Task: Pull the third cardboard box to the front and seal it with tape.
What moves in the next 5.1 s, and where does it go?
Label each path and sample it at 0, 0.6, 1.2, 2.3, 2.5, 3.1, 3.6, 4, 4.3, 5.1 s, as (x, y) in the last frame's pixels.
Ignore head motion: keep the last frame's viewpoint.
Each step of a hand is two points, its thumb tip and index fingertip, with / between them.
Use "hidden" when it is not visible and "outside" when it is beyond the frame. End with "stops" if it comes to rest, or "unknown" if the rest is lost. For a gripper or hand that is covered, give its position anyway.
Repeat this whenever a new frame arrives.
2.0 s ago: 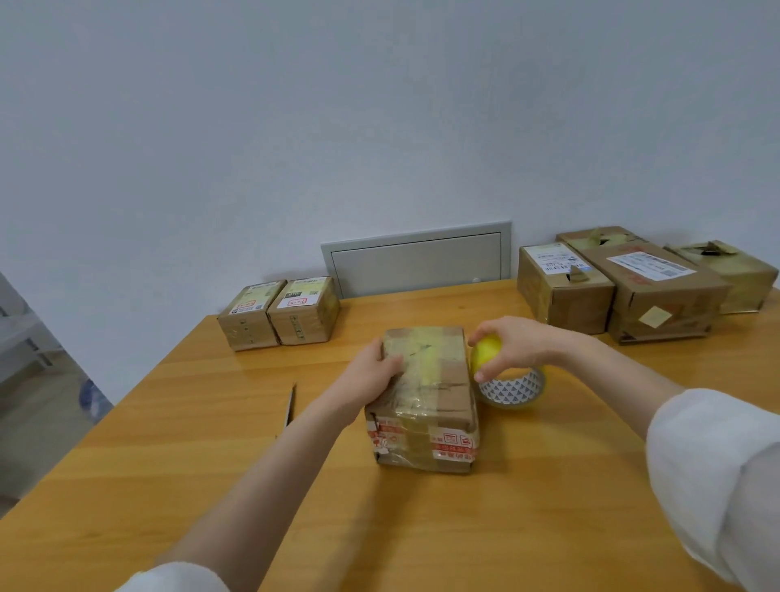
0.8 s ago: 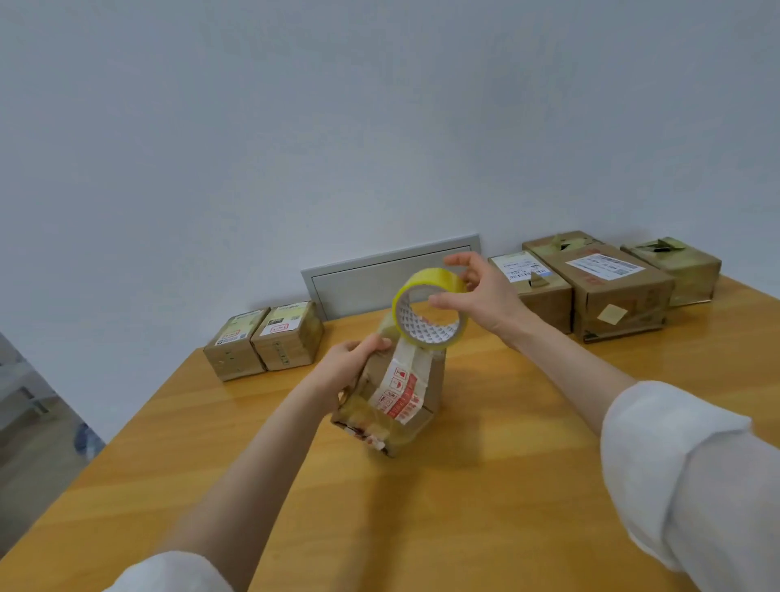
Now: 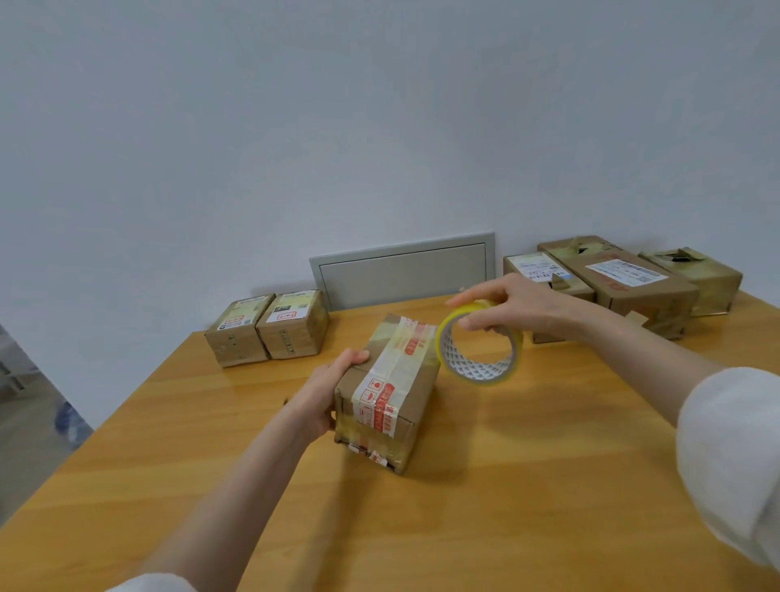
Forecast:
taped cardboard box with red and white strips: (388, 393) (381, 400) (385, 404) (388, 381) (377, 375) (375, 379) (378, 399) (378, 405) (381, 404) (403, 394)
yellow tape roll: (478, 343) (470, 390) (457, 395) (428, 323) (465, 347) (489, 369) (476, 391) (461, 394) (462, 396) (442, 310)
left hand: (368, 354)/(374, 375) (385, 335)/(359, 298) (426, 398)/(412, 327) (385, 342)/(358, 332) (366, 346)/(347, 338) (357, 351)/(353, 348) (374, 367)/(360, 348) (425, 388)/(408, 340) (423, 389)/(420, 341) (391, 346)/(394, 357)
right hand: (456, 323)/(444, 310) (437, 381)/(427, 358) (434, 388)/(423, 363) (436, 325)/(415, 271) (443, 344)/(427, 306) (454, 361)/(442, 347) (440, 384)/(425, 354) (433, 388)/(416, 356) (437, 388)/(419, 354) (428, 295)/(436, 266)

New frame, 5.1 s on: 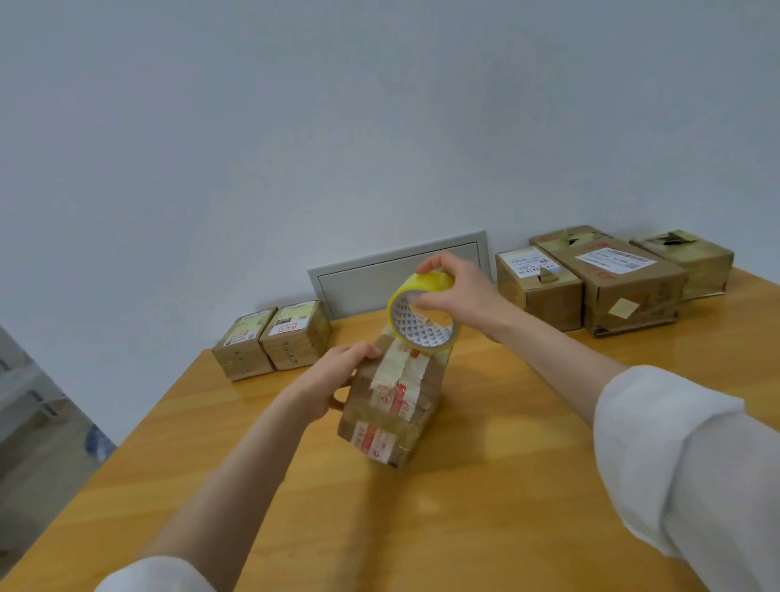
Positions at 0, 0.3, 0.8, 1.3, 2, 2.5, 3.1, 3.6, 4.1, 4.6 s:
taped cardboard box with red and white strips: (395, 395) (389, 408) (388, 401) (385, 397) (387, 398) (388, 397) (387, 386) (384, 386) (384, 388) (378, 405)
yellow tape roll: (424, 312) (395, 318) (423, 331) (467, 373) (452, 401) (452, 402) (430, 334) (474, 352) (481, 364) (457, 385)
left hand: (379, 350)/(385, 360) (427, 384)/(368, 342) (404, 386)/(358, 341) (397, 387)/(359, 354) (412, 386)/(410, 325) (418, 377)/(406, 317) (381, 354)/(374, 350) (363, 364)/(363, 373) (361, 368)/(365, 383) (400, 364)/(373, 323)
right hand: (409, 299)/(416, 271) (385, 310)/(381, 280) (412, 322)/(392, 300) (428, 367)/(420, 352) (433, 391)/(421, 357) (440, 395)/(422, 357) (422, 331)/(415, 295) (443, 342)/(436, 326) (444, 367)/(433, 342) (426, 380)/(418, 349)

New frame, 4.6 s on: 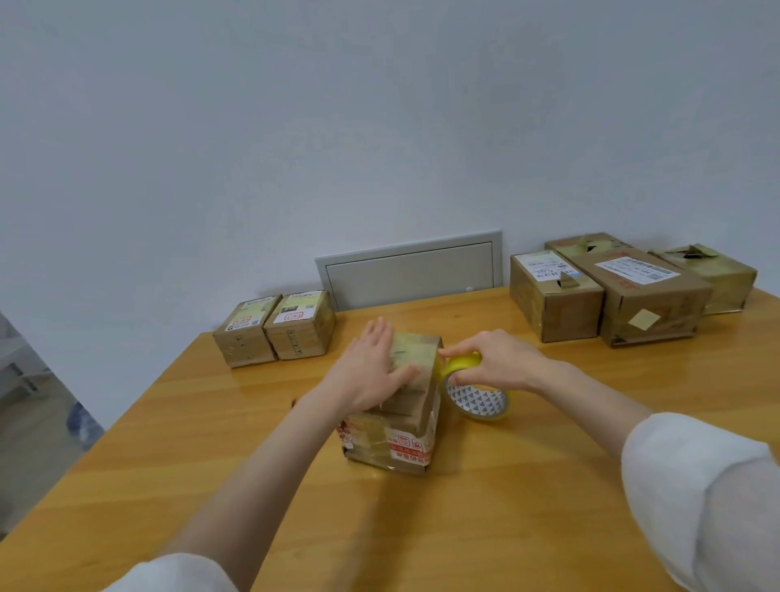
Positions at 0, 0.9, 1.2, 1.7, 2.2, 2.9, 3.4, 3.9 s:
taped cardboard box with red and white strips: (392, 403) (395, 403) (396, 401) (418, 388) (414, 389) (412, 390) (400, 395) (392, 396)
yellow tape roll: (475, 387) (474, 391) (473, 391) (453, 311) (519, 359) (510, 386) (487, 376) (457, 358)
left hand: (419, 362)/(390, 318) (436, 368)/(407, 332) (428, 403)/(387, 345) (408, 354)/(408, 365) (404, 353)/(405, 366) (395, 358)/(398, 377) (445, 381)/(437, 320) (418, 382)/(393, 317)
right hand: (443, 380)/(435, 348) (454, 381)/(432, 347) (465, 386)/(433, 348) (461, 313)/(449, 269) (502, 346)/(474, 327) (499, 369)/(462, 349) (479, 354)/(442, 341) (459, 360)/(462, 317)

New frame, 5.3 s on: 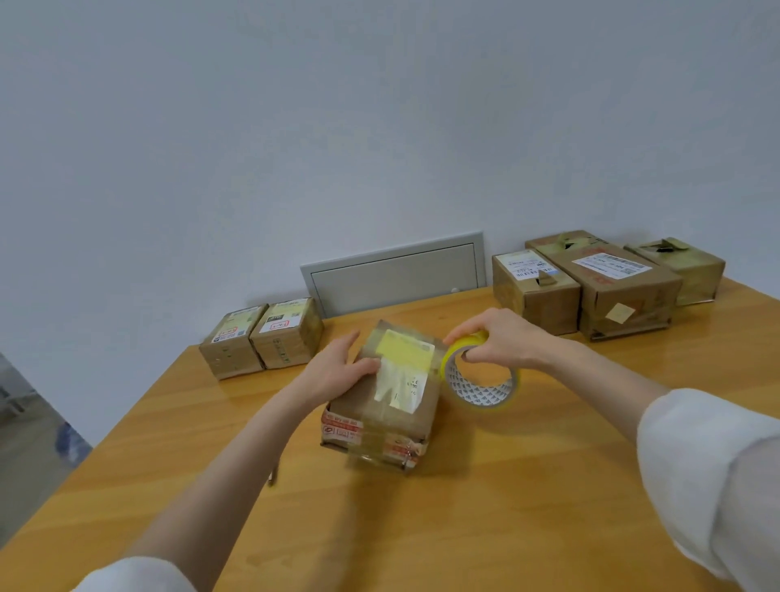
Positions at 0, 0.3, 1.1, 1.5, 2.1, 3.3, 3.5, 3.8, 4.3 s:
taped cardboard box with red and white strips: (385, 397) (379, 401) (373, 408) (372, 407) (394, 390) (387, 398) (390, 399) (391, 398) (393, 388)
yellow tape roll: (479, 370) (468, 370) (494, 407) (490, 408) (466, 332) (469, 387) (465, 399) (466, 403) (465, 363)
left hand: (381, 358)/(360, 327) (429, 396)/(396, 334) (406, 393)/(390, 343) (401, 399)/(365, 344) (387, 350)/(386, 364) (410, 372)/(401, 323) (416, 374)/(418, 323) (415, 377)/(428, 331) (409, 355)/(385, 345)
right hand: (462, 353)/(438, 343) (455, 350)/(426, 342) (493, 393)/(452, 365) (486, 395)/(448, 372) (443, 313)/(438, 299) (463, 371)/(441, 349) (459, 382)/(438, 358) (461, 386)/(440, 358) (460, 353)/(437, 320)

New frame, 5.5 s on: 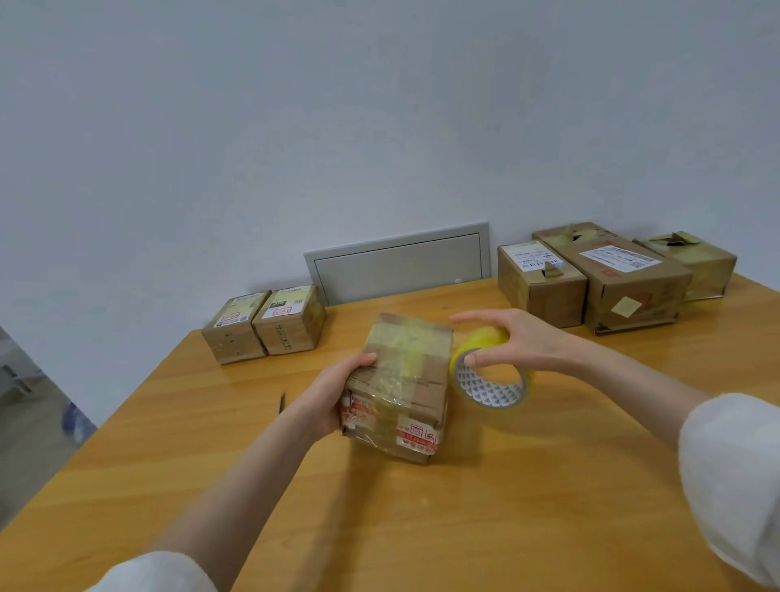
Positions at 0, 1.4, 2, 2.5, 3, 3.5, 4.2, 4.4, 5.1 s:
taped cardboard box with red and white strips: (397, 387) (395, 389) (394, 386) (395, 369) (391, 372) (381, 363) (378, 362) (381, 363) (377, 370)
yellow tape roll: (490, 369) (471, 373) (475, 377) (434, 310) (384, 292) (403, 306) (444, 360) (466, 369) (463, 381)
left hand: (378, 358)/(384, 376) (429, 355)/(429, 324) (434, 366)/(429, 329) (399, 371)/(388, 320) (410, 371)/(357, 314) (389, 362)/(345, 310) (390, 358)/(351, 331) (395, 355)/(354, 338) (414, 365)/(421, 310)
right hand: (461, 361)/(444, 322) (467, 361)/(431, 341) (466, 366)/(434, 344) (404, 296)/(418, 252) (362, 270)/(377, 247) (381, 285)/(382, 273) (413, 334)/(412, 308) (426, 348)/(424, 325) (425, 368)/(418, 330)

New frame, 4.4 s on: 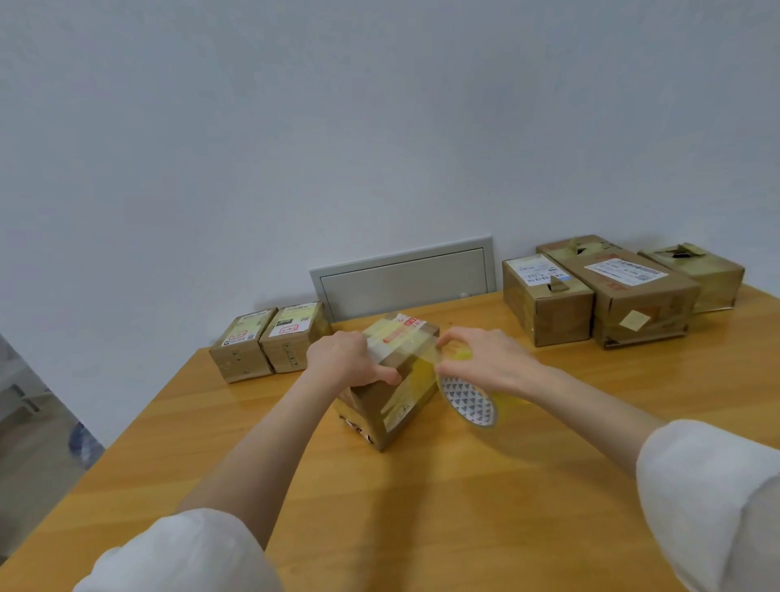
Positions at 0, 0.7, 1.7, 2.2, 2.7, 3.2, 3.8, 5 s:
taped cardboard box with red and white strips: (389, 381) (385, 388) (384, 392) (372, 398) (366, 397) (368, 401) (352, 418) (367, 404)
yellow tape roll: (475, 388) (472, 400) (499, 394) (491, 381) (477, 382) (455, 381) (455, 381) (461, 377)
slim utility knife: (287, 434) (287, 434) (287, 434) (287, 434) (287, 434) (287, 434) (287, 434) (380, 299)
left hand: (403, 373)/(361, 356) (422, 383)/(428, 327) (406, 371)/(392, 323) (394, 370)/(373, 325) (391, 369)/(363, 330) (389, 353)/(358, 332) (290, 420)/(271, 422) (364, 305)/(378, 322)
right hand: (434, 366)/(431, 343) (434, 386)/(425, 348) (461, 368)/(477, 374) (449, 353)/(473, 338) (446, 342)/(464, 343) (421, 342)/(432, 326) (320, 350)/(327, 343) (448, 336)/(461, 327)

